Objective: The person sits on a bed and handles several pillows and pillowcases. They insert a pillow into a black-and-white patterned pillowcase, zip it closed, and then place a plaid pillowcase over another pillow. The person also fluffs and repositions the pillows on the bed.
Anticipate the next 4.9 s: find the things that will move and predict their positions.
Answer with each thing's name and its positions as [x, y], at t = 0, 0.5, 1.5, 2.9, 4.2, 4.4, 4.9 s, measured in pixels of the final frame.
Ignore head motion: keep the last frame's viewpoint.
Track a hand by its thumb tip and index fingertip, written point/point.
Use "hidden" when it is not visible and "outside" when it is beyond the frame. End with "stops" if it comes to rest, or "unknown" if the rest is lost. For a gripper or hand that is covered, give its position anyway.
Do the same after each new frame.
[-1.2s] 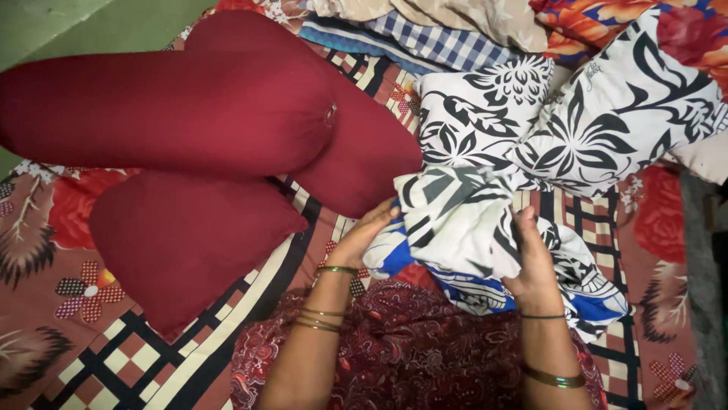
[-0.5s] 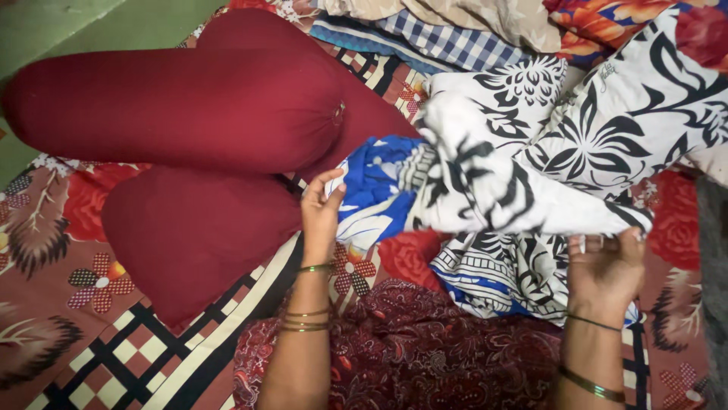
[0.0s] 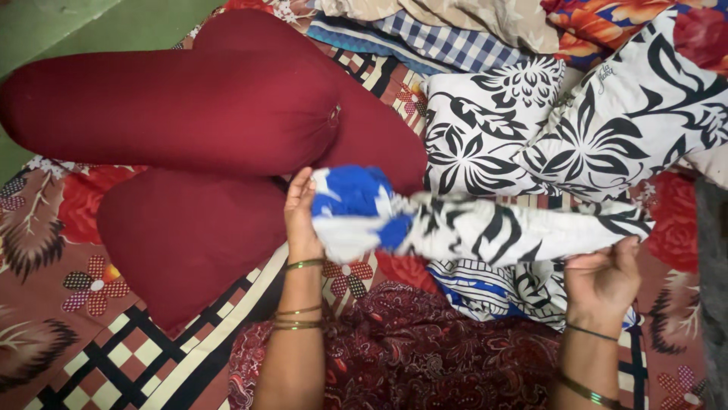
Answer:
blue, black and white floral pillowcase: [466, 228] [465, 238] [476, 243] [455, 252] [422, 231] stops
left hand: [317, 185]/[315, 169] [391, 228]/[370, 187] [318, 207]/[318, 189] [318, 198]/[301, 181] [253, 189]/[269, 174] stops
right hand: [634, 236]/[626, 223] [490, 229]/[502, 218] [692, 235]/[693, 231] [575, 236]/[580, 233] [308, 113]/[335, 88] [305, 122]/[335, 93] [315, 123]/[343, 103]

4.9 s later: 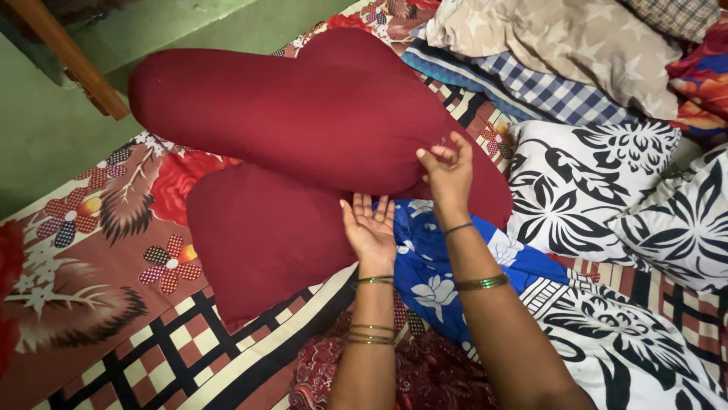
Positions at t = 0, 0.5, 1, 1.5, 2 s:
long maroon bolster pillow: [293, 120] [290, 124] [413, 185] [462, 173] [359, 102]
left hand: [340, 204]/[359, 187] [339, 205]/[366, 185] [347, 214]/[379, 190] [365, 197]/[401, 175] [376, 194]/[398, 190]
right hand: [420, 152]/[450, 136] [426, 155]/[448, 144] [605, 295]/[608, 271] [656, 316]/[669, 297] [462, 193]/[463, 169]

